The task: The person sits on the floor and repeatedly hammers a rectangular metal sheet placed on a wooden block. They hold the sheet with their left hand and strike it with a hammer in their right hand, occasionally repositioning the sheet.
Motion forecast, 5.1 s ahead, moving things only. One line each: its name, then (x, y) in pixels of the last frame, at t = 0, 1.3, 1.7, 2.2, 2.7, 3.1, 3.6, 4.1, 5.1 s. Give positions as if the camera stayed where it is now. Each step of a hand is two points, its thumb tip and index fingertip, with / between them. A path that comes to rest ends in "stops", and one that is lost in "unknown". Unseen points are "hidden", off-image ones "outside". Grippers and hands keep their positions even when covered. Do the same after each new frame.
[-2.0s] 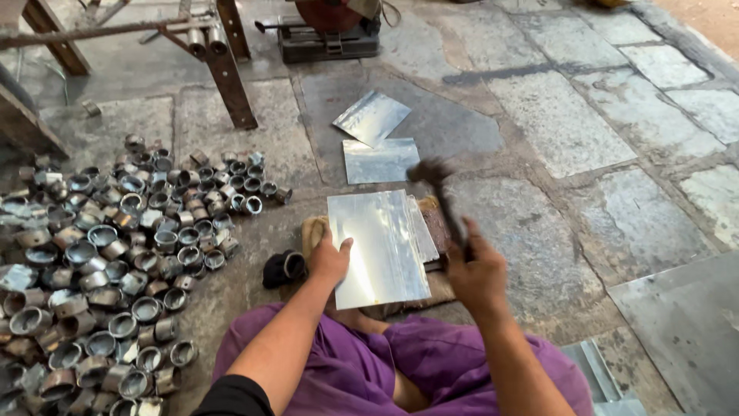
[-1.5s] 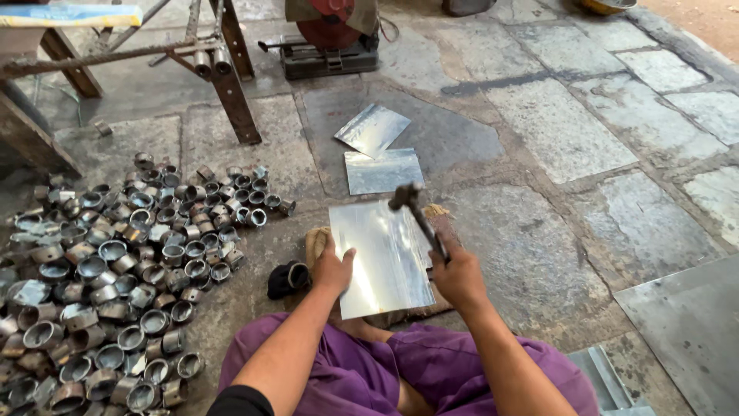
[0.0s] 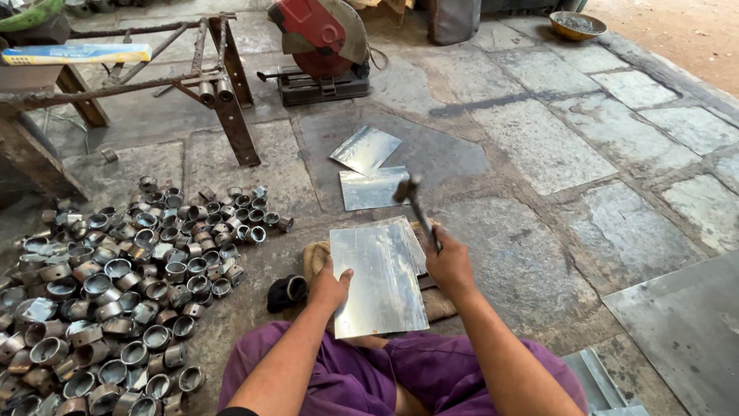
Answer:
ball-peen hammer: (420, 214) (412, 228) (407, 226) (450, 260) (483, 268) (493, 263) (443, 256) (424, 269) (446, 260)
rectangular shiny metal sheet: (376, 280) (379, 280) (377, 281) (364, 273) (376, 261) (370, 263) (349, 243) (353, 239) (356, 244)
left hand: (351, 271)/(327, 254) (353, 272)/(331, 252) (351, 272)/(329, 252) (334, 255)/(338, 254) (326, 257)/(342, 245) (343, 259)/(325, 263) (337, 246)/(312, 245) (341, 241)/(320, 236) (345, 245)/(319, 239)
right hand: (429, 242)/(433, 231) (421, 258)/(426, 238) (422, 255)/(425, 239) (458, 291)/(465, 278) (474, 282)/(472, 283) (480, 279)/(487, 263) (449, 290)/(459, 270) (428, 289)/(427, 271) (440, 280)/(445, 269)

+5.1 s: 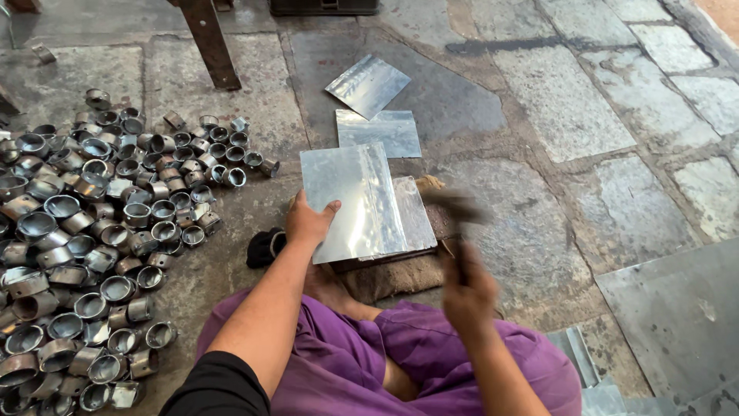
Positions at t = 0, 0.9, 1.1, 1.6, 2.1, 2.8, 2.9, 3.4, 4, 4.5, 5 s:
ball-peen hammer: (457, 237) (514, 222) (420, 239) (411, 243) (419, 237) (462, 205) (497, 207) (512, 207) (509, 227) (489, 220) (527, 219)
rectangular shiny metal sheet: (351, 202) (353, 209) (351, 208) (352, 210) (353, 212) (354, 217) (354, 218) (354, 217) (357, 223) (358, 229) (359, 231)
left hand: (339, 203)/(308, 193) (339, 210)/(309, 194) (337, 211)/(309, 199) (338, 211)/(308, 200) (338, 213)/(310, 201) (338, 217)/(312, 202) (339, 219)/(311, 203) (337, 220)/(310, 199) (340, 224)/(305, 199) (342, 229)/(305, 201) (341, 233)/(307, 209)
right hand: (448, 259)/(454, 247) (483, 254)/(493, 236) (434, 257)/(441, 239) (426, 261)/(434, 243) (433, 255)/(440, 236) (454, 244)/(469, 220) (472, 244)/(491, 222) (480, 242)/(488, 227) (482, 247)/(494, 228) (465, 243)/(472, 229) (487, 250)/(504, 226)

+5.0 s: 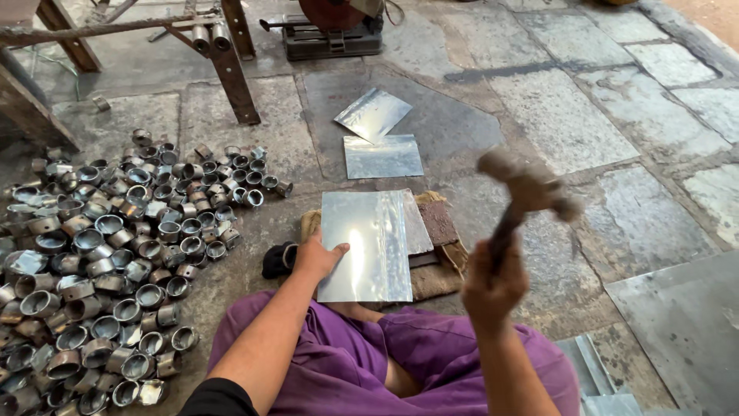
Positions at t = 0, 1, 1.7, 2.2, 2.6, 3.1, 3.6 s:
ball-peen hammer: (512, 220) (524, 195) (438, 226) (480, 215) (510, 181) (450, 192) (425, 233)
rectangular shiny metal sheet: (365, 245) (365, 250) (367, 255) (367, 256) (367, 260) (367, 262) (350, 255)
left hand: (348, 247)/(317, 226) (349, 252)/(316, 228) (350, 257)/(313, 222) (350, 259)/(314, 224) (352, 260)/(316, 224) (351, 262)/(314, 227) (324, 241)/(327, 241)
right hand: (476, 250)/(491, 228) (497, 235)/(505, 221) (443, 250)/(447, 239) (465, 240)/(466, 235) (481, 224)/(495, 209) (441, 225)/(447, 211) (423, 253)/(433, 241)

